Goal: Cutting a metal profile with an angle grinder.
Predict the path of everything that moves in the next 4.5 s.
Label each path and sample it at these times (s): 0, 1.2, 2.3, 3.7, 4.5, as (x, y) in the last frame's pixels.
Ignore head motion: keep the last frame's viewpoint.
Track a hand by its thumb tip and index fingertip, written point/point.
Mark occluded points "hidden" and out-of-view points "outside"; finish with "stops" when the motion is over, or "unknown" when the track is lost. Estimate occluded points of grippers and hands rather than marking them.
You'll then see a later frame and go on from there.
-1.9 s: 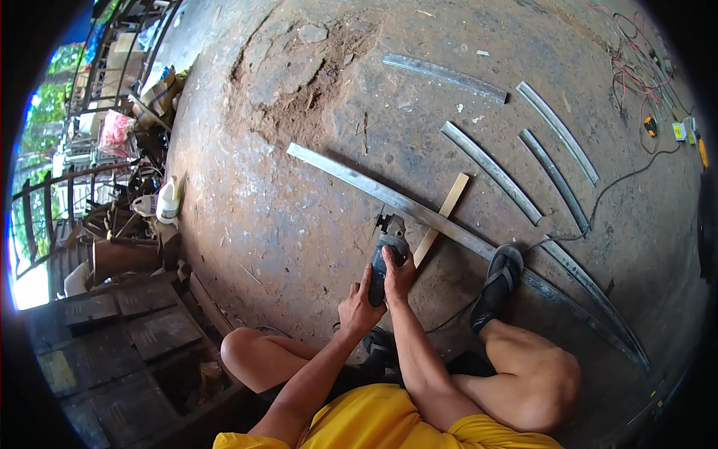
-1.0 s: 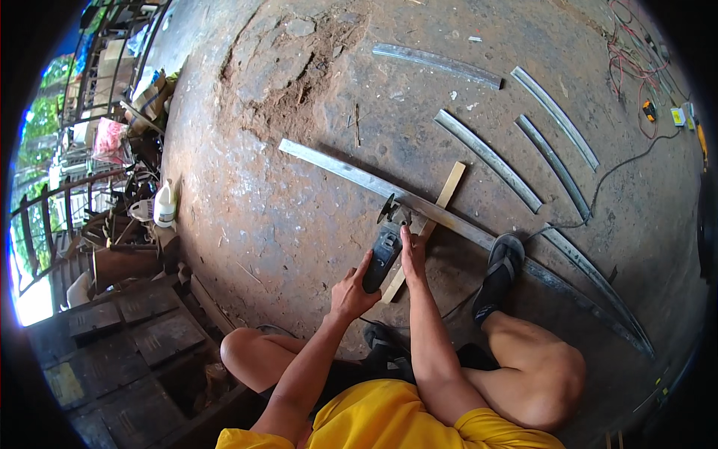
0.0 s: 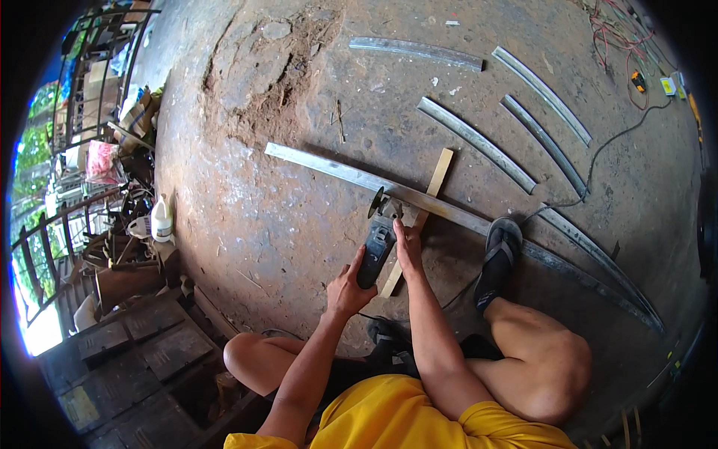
angle grinder: (379, 238) (379, 234) (381, 231) (383, 224) (371, 222)
left hand: (373, 288)/(361, 246) (373, 282)/(360, 242) (376, 278)/(361, 237) (377, 273)/(364, 230) (374, 271)/(348, 233)
right hand: (394, 222)/(394, 240) (392, 218)/(392, 236) (396, 212)/(403, 238) (400, 202)/(405, 229) (368, 222)/(381, 212)

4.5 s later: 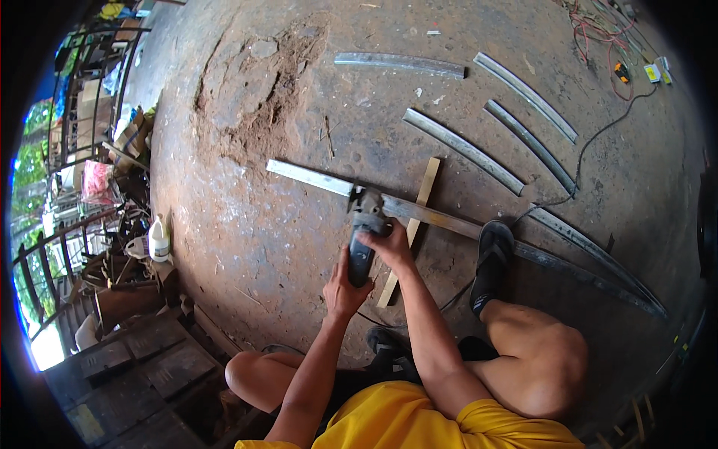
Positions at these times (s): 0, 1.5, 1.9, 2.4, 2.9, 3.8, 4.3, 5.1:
angle grinder: (363, 233) (293, 255) (290, 257) (283, 256) (279, 262) (288, 266) stops
long metal profile: (516, 247) (516, 247) (516, 247) (532, 251) (522, 246) (504, 242) (500, 234) (500, 234)
short metal profile piece: (312, 177) (419, 50) (467, 77) stops
medium-long metal profile: (600, 254) (600, 254) (600, 254) (600, 254) (600, 254) (600, 254) (591, 258) (568, 245)
black power cord: (535, 207) (535, 207) (535, 207) (535, 207) (535, 207) (535, 207) (471, 199) (474, 198)
left hand: (369, 282)/(342, 246) (321, 269)/(298, 276) (322, 267)/(300, 276) (314, 262)/(291, 272) (307, 270)/(279, 274) (397, 256)/(390, 242) (419, 264)/(418, 258) (413, 255)/(410, 250)
right hand: (360, 234)/(372, 224) (452, 109)/(446, 74) (550, 257)/(553, 227) (537, 281)/(548, 261) (559, 275)/(567, 250) (549, 251)/(561, 229) (575, 259)/(579, 241) (579, 260)/(583, 246)

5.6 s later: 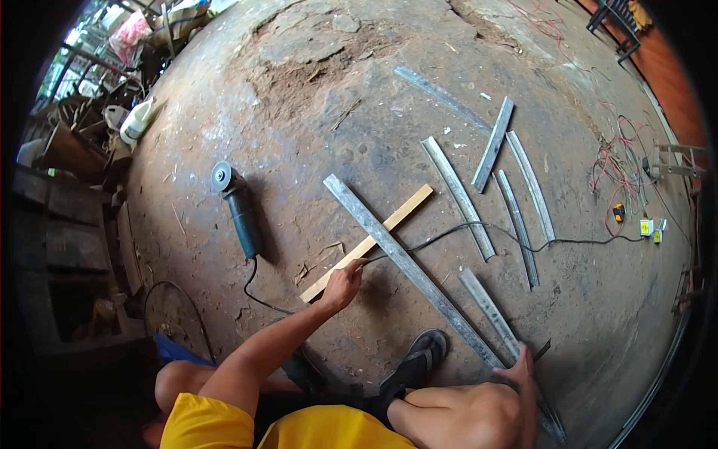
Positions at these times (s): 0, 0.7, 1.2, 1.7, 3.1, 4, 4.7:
long metal profile: (435, 297) (433, 265) (437, 269) (454, 286) stops
short metal profile piece: (461, 196) (461, 196) (461, 196) (458, 195) (367, 182) (362, 177) (352, 177)
medium-long metal profile: (507, 335) (498, 332) (494, 293) (486, 295) (504, 322) stops
black power cord: (443, 233) (439, 325) stops
left hand: (361, 272)/(365, 262) (347, 357)/(361, 347) (401, 267)/(415, 254) (480, 240)/(479, 239) (314, 154)/(319, 143) (322, 149)/(327, 146) (315, 150)/(322, 148)
right hand: (499, 370)/(519, 346) (493, 355)/(509, 340) (482, 302)/(497, 295) (482, 313)/(495, 298) (391, 225)/(403, 215) (381, 217)/(388, 202) (379, 203)/(380, 202)

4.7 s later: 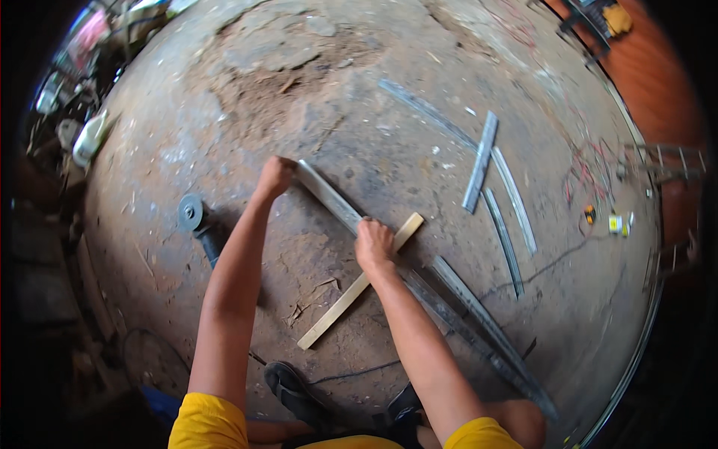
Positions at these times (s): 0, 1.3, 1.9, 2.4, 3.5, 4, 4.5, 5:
long metal profile: (424, 295) (424, 295) (424, 295) (424, 295) (424, 295) (424, 295) (443, 305) (423, 292)
short metal profile piece: (333, 200) (360, 224) (361, 222) (361, 222) (399, 218) (538, 317) (538, 348) (538, 348)
medium-long metal profile: (491, 327) (491, 327) (491, 327) (491, 327) (491, 327) (491, 327) (491, 327) (479, 313)
yellow pencil: hidden (432, 289) (397, 274) (392, 272) (418, 233) (322, 385) hidden hidden
left hand: (291, 171)/(298, 167) (428, 303)/(428, 277) (394, 263)/(394, 260) (391, 256)/(387, 256) (403, 235)/(403, 225) (282, 400)/(293, 371) unknown
right hand: (368, 229)/(368, 227) (348, 222)/(352, 218) (342, 225)/(349, 221) (344, 225)/(350, 217) (376, 220)/(374, 215) (524, 349)/(534, 339) (477, 355)/(486, 335) (460, 338)/(464, 318)

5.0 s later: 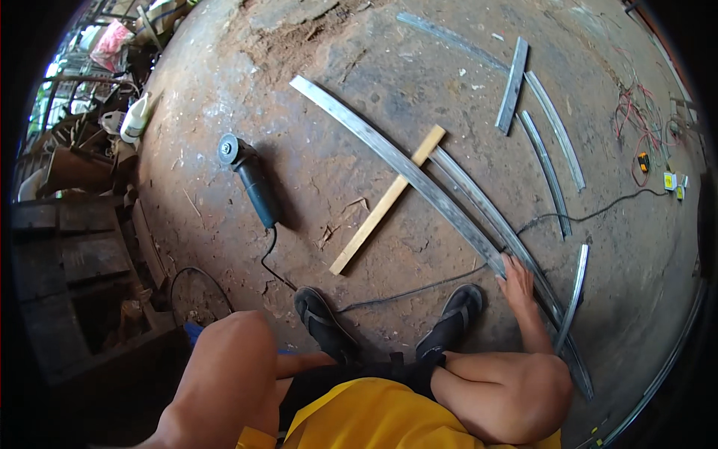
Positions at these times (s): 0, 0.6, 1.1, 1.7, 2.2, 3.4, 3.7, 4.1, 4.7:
angle grinder: (250, 180) (250, 180) (250, 180) (250, 180) (250, 180) (350, 180) (364, 188) (371, 200) (375, 198)
long metal profile: (451, 211) (451, 202) (456, 193) (445, 186) (452, 190) (472, 209) stops
medium-long metal profile: (521, 249) (530, 233) stops
wooden stick: (388, 200) (389, 195) (381, 195) (365, 191) (473, 104) stops
right hand: (502, 279)/(506, 255) (503, 275)/(507, 250) (509, 267)/(513, 242) (496, 259)/(505, 239) (484, 219)/(483, 219) (347, 181)/(363, 174) (367, 180)/(377, 182) (395, 185)/(384, 201) (404, 184)/(391, 201)

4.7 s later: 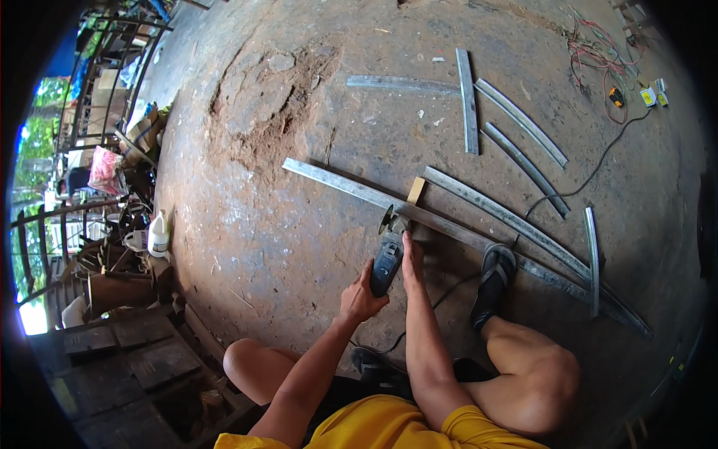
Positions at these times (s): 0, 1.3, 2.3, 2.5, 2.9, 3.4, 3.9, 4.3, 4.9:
angle grinder: (388, 253) (390, 251) (392, 248) (393, 248) (394, 246) (394, 246) (395, 244) (395, 242) (397, 237)
left hand: (386, 297)/(369, 259) (389, 294)/(371, 257) (390, 293)/(371, 256) (390, 291)/(372, 254) (392, 291)/(373, 253) (391, 290)/(373, 252) (391, 289)/(375, 249) (395, 285)/(376, 247) (394, 282)/(376, 244)
right hand: (407, 233)/(402, 249) (407, 233)/(404, 247) (408, 229)/(404, 246) (408, 228)/(404, 242) (409, 227)/(405, 243) (410, 225)/(407, 242) (411, 223)/(407, 240) (414, 219)/(406, 239) (413, 215)/(406, 235)

